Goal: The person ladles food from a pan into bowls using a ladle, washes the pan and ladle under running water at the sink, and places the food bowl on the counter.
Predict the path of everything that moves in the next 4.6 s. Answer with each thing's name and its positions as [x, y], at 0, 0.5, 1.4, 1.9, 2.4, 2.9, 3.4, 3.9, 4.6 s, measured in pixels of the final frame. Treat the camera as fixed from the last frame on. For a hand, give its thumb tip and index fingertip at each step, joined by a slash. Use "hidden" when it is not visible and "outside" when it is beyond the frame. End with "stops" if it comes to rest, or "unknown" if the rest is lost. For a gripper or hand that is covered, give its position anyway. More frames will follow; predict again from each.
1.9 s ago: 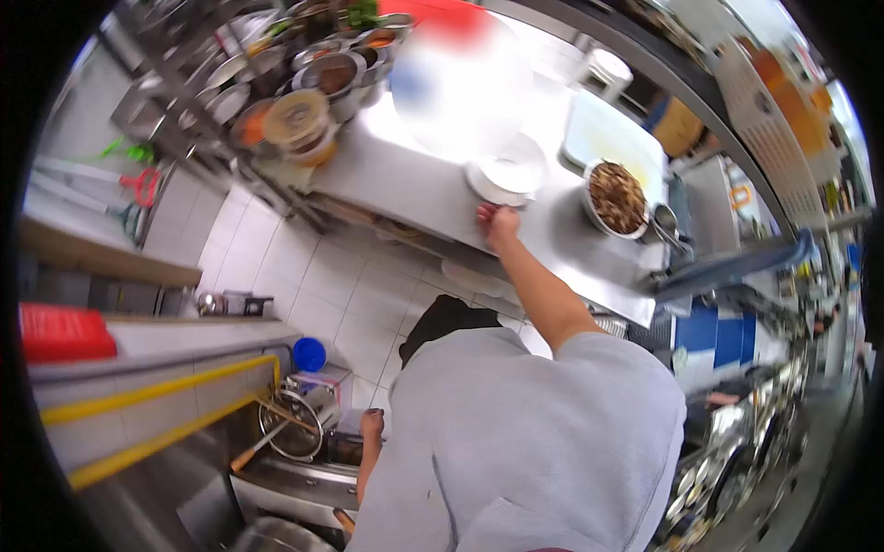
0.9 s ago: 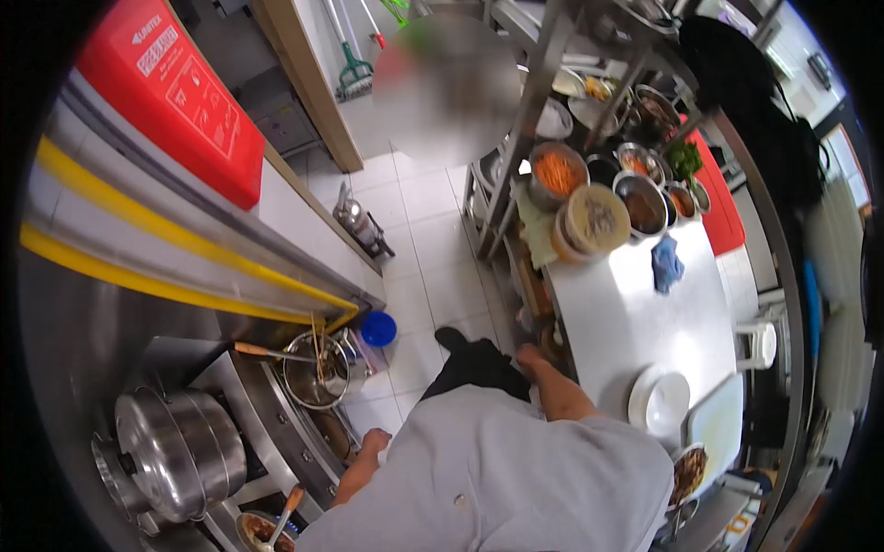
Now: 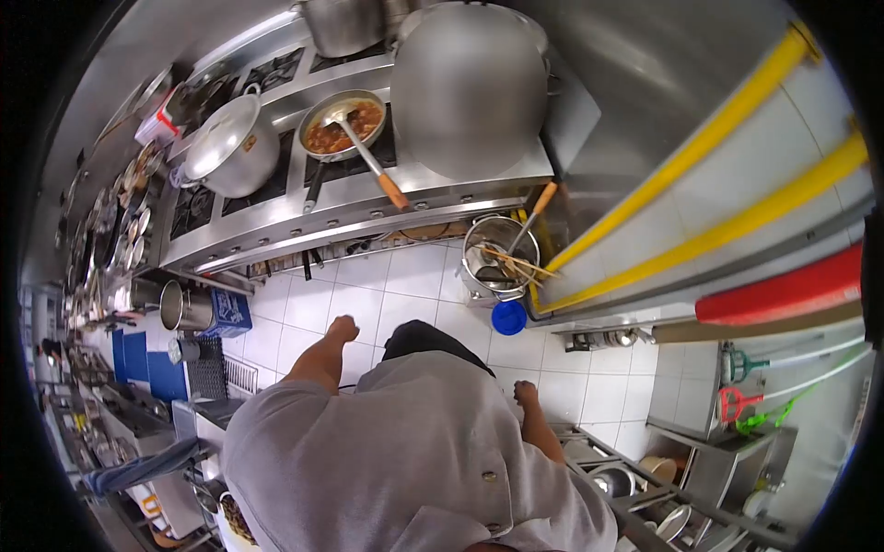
steel ladle with wooden handle: [365, 153] [365, 153] [339, 136] [370, 123] [373, 144] [372, 146] [374, 121] [365, 119] [367, 141]
left hand: [354, 328]/[349, 326] [346, 320]/[344, 323] [321, 378]/[322, 382] [320, 347]/[322, 351] [318, 319]/[325, 326] [321, 180]/[330, 197] [330, 175]/[341, 191] [329, 174]/[340, 194] [312, 295]/[328, 306]
right hand: [513, 383]/[514, 389] [453, 225]/[455, 228] [365, 168]/[371, 153] [388, 148]/[401, 148] [383, 180]/[395, 187] [384, 179]/[398, 186] [397, 151]/[407, 149] [386, 143]/[397, 143] [376, 158]/[385, 169]

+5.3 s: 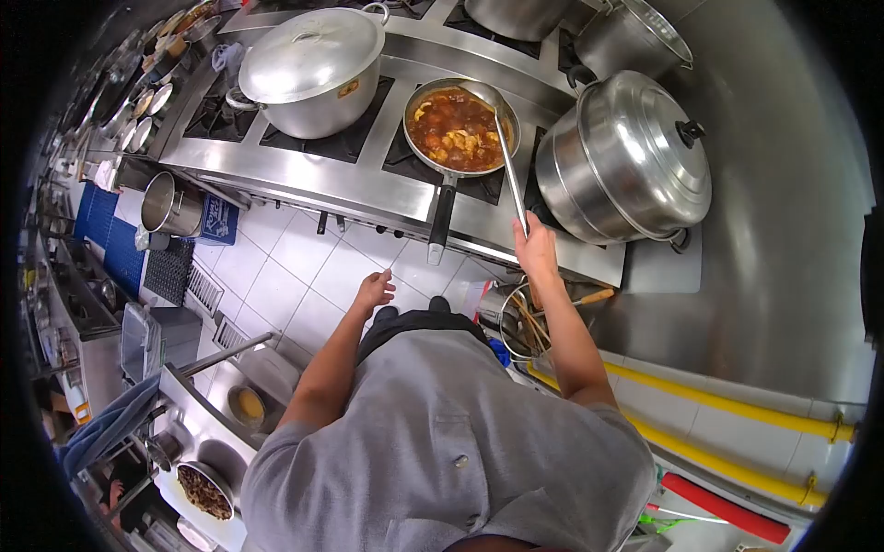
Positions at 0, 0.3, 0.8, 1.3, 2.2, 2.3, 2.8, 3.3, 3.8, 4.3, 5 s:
frying pan with black handle: [461, 128] [461, 128] [461, 128] [461, 128] [460, 127] [461, 128] [432, 158] [303, 350] [308, 512] outside outside
steel ladle with wooden handle: [510, 175] [516, 196] [496, 177] [476, 164] [494, 182] [502, 193] [507, 213] [409, 339] outside outside outside
left hand: [388, 269]/[389, 278] [373, 245]/[376, 251] [384, 222]/[386, 216] [384, 219]/[388, 217] [437, 189]/[455, 215] [461, 200]/[461, 222] [479, 273]/[471, 283] [415, 443]/[412, 450] [427, 551]/outside outside outside
right hand: [517, 220]/[524, 214] [516, 227]/[511, 235] [503, 229]/[508, 227] [496, 208]/[505, 194] [516, 233]/[521, 221] [518, 246]/[524, 238] [533, 263]/[538, 266] [460, 360]/[472, 351] outside/[453, 549] outside outside/[291, 547]

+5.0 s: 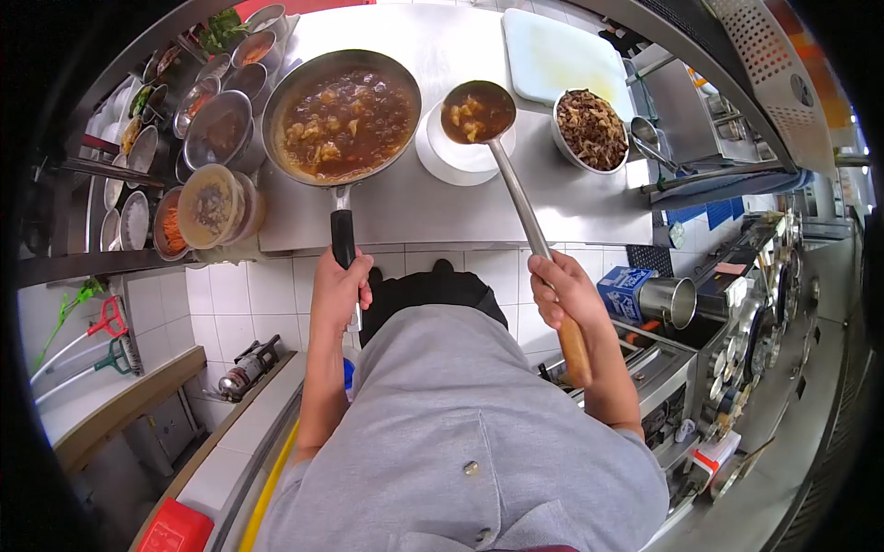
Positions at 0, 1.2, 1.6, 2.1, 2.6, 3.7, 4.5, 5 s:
frying pan with black handle: [343, 119] [352, 120] [356, 120] [343, 127] [355, 117] [320, 126] [344, 123] [330, 124]
steel ladle with wooden handle: [522, 207] [497, 198] [474, 193] [377, 260] [429, 212] [491, 226] [423, 150] [445, 141]
left hand: [371, 256]/[360, 259] [353, 279]/[345, 280] [363, 277]/[352, 279] [349, 285]/[339, 286] [357, 277]/[348, 279] [323, 270]/[315, 273] [338, 277]/[329, 278] [331, 276]/[322, 277]
right hand: [534, 259]/[538, 274] [496, 269]/[495, 255] [490, 241]/[496, 219] [409, 298]/[394, 303] [480, 269]/[449, 271] [470, 280]/[479, 273] [472, 216]/[474, 183] [490, 199]/[489, 164]

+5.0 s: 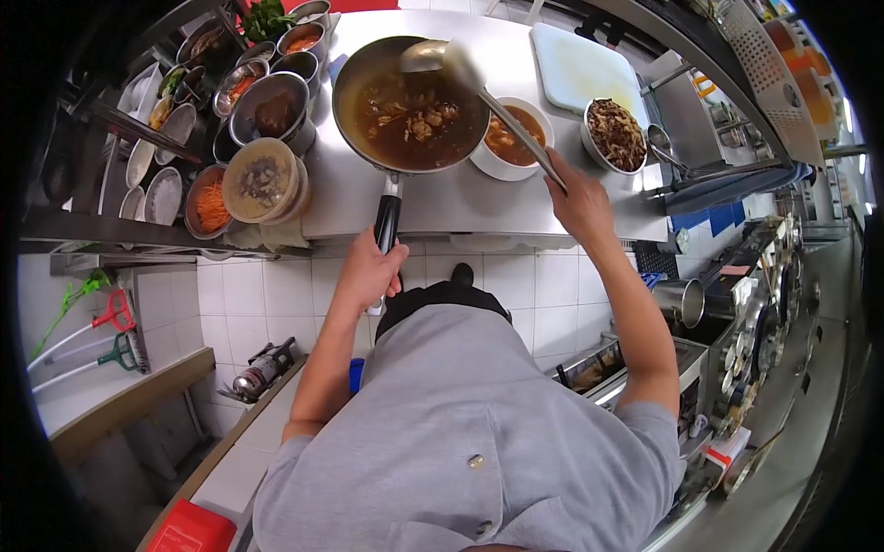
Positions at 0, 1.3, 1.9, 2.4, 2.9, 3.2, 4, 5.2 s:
frying pan with black handle: [410, 105] [391, 116] [409, 98] [398, 94] [396, 97] [401, 95] [402, 105] [401, 128]
steel ladle with wooden handle: [518, 130] [471, 224] [547, 187] [558, 215] [547, 217] [559, 217] [450, 198] [573, 225]
left hand: [407, 247]/[396, 247] [394, 253]/[382, 255] [420, 230]/[409, 233] [404, 222]/[391, 226] [395, 225]/[382, 227] [398, 231]/[388, 233] [407, 245]/[390, 250] [419, 268]/[408, 272]
right hand: [555, 182]/[555, 152] [505, 252]/[489, 264] [588, 230]/[555, 234] [557, 253]/[549, 247] [540, 265]/[552, 250] [557, 257]/[546, 247] [469, 244]/[462, 245] [571, 274]/[578, 259]

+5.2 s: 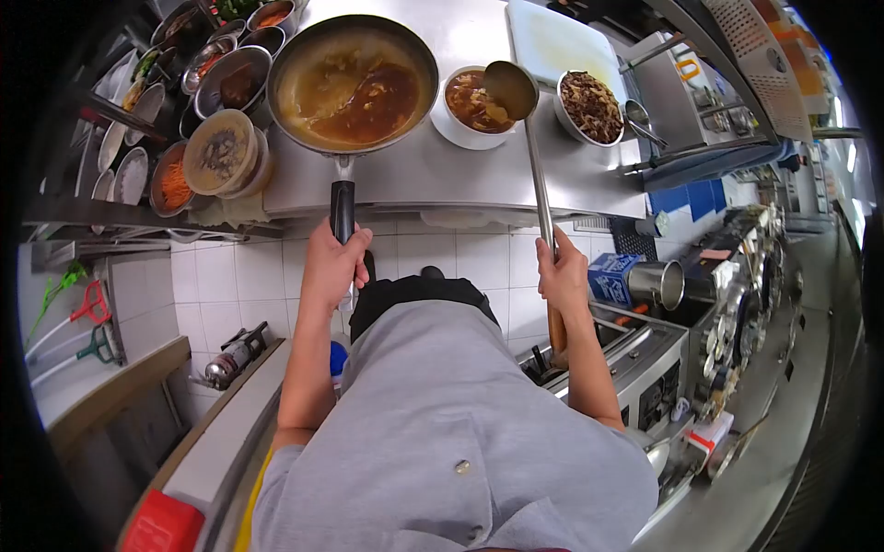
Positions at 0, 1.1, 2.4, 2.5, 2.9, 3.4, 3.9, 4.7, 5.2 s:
frying pan with black handle: [352, 86] [384, 206] [711, 274] [716, 263] [720, 190] [710, 139] [701, 130] [729, 207] [707, 249]
steel ladle with wooden handle: [540, 189] [550, 172] [692, 321] [702, 316] [727, 224] [703, 177] [709, 181] [727, 234] [701, 282]
left hand: [370, 231]/[358, 236] [442, 350]/[430, 354] [668, 311]/[663, 303] [675, 299]/[671, 293] [690, 219]/[686, 212] [690, 165]/[688, 159] [683, 165]/[680, 159] [722, 254]/[718, 252] [701, 335]/[698, 328]
right hand: [538, 240]/[547, 227] [547, 219]/[545, 207] [672, 360]/[675, 355] [685, 350]/[689, 347] [718, 251]/[724, 247] [704, 198]/[705, 196] [712, 201]/[711, 202] [731, 249]/[723, 252] [734, 247]/[730, 243]

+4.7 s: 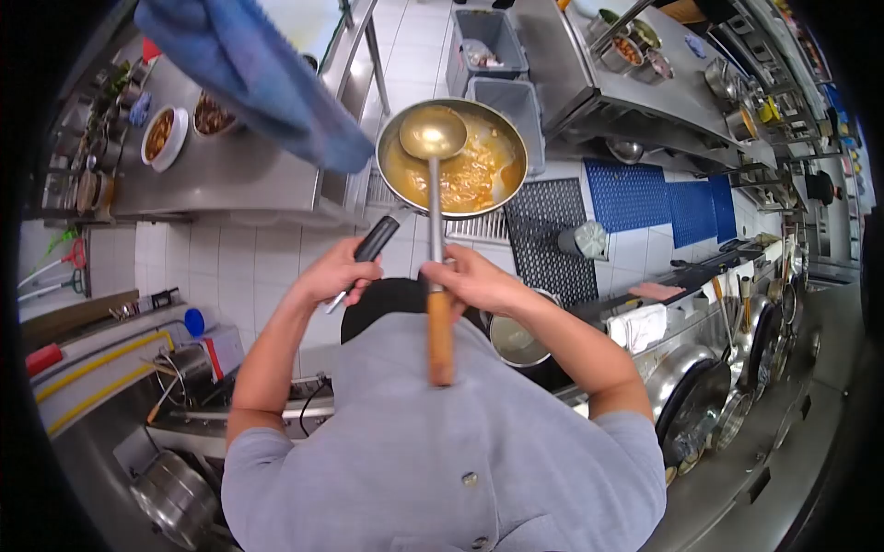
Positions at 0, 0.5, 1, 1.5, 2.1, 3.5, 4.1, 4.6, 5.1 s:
frying pan with black handle: [452, 159] [288, 255] [161, 318] [132, 342] [83, 315] [49, 284] [41, 233] [50, 216] [52, 202]
steel ladle with wooden handle: [435, 228] [281, 318] [186, 369] [153, 368] [94, 324] [53, 284] [44, 244] [50, 223] [52, 210]
left hand: [383, 274]/[373, 268] [257, 404]/[257, 390] [202, 432]/[200, 422] [177, 421]/[177, 417] [103, 346]/[104, 349] [55, 293]/[55, 295] [44, 259]/[44, 259] [47, 236]/[47, 236] [48, 221]/[49, 222]
right hand: [424, 264]/[433, 271] [351, 254]/[343, 242] [194, 297]/[198, 279] [58, 347]/[70, 387] unknown

